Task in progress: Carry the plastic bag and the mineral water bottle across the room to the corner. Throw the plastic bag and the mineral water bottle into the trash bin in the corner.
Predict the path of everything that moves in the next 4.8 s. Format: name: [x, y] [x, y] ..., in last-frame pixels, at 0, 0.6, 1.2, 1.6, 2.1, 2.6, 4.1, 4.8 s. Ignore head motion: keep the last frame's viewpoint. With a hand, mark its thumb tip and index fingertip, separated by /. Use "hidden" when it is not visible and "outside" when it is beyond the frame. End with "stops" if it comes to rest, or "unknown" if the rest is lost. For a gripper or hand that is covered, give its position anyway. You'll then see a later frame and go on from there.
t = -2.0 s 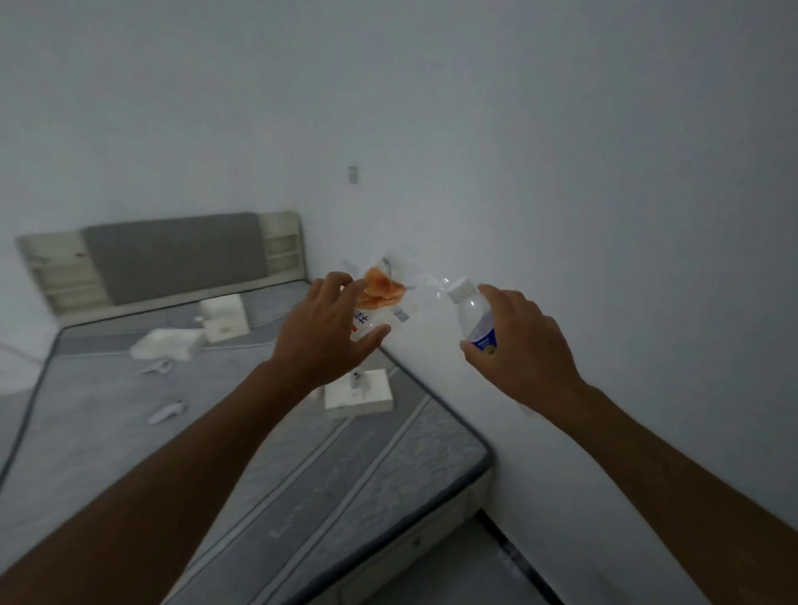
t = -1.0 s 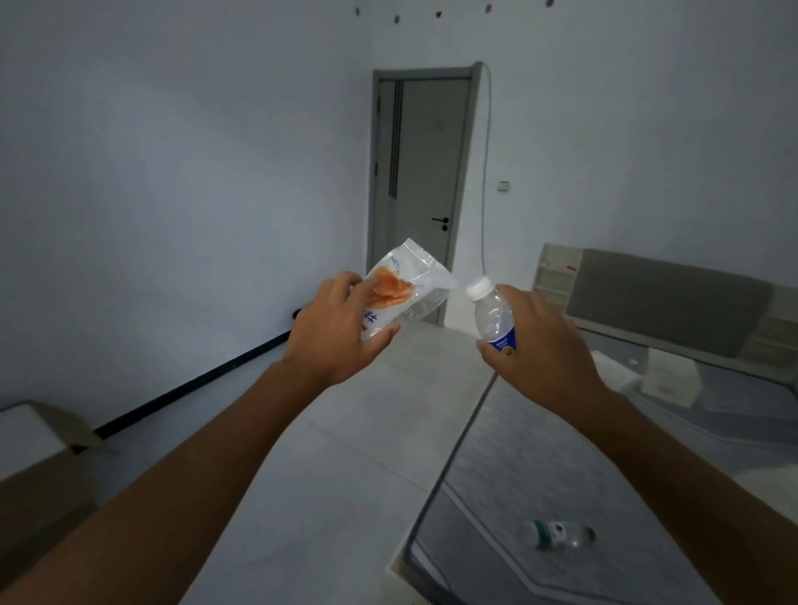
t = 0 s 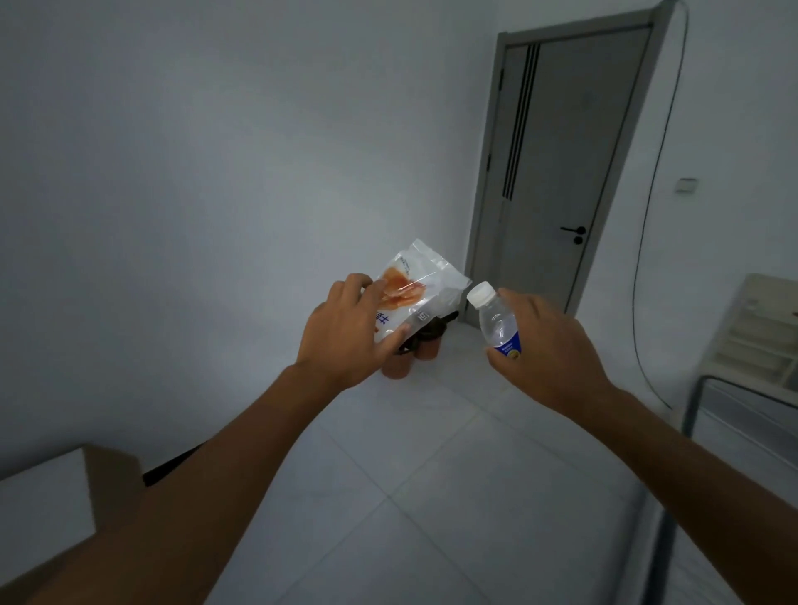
clear plastic snack bag with orange print: [407, 293] [412, 218] [446, 190] [446, 184] [436, 180] [429, 177] [409, 226] [407, 291]
small water bottle with blue label and white cap: [503, 333] [457, 237] [482, 203] [474, 195] [464, 183] [454, 180] [434, 223] [430, 282]
left hand: [407, 325]/[383, 285] [409, 233]/[400, 215] [445, 201]/[437, 190] [446, 193]/[439, 185] [437, 187]/[430, 180] [433, 184]/[423, 177] [416, 231]/[404, 227] [413, 293]/[402, 292]
right hand: [486, 348]/[505, 294] [445, 245]/[461, 217] [475, 208]/[483, 191] [470, 199]/[475, 185] [459, 187]/[464, 174] [451, 184]/[452, 173] [433, 226]/[429, 217] [430, 286]/[425, 278]

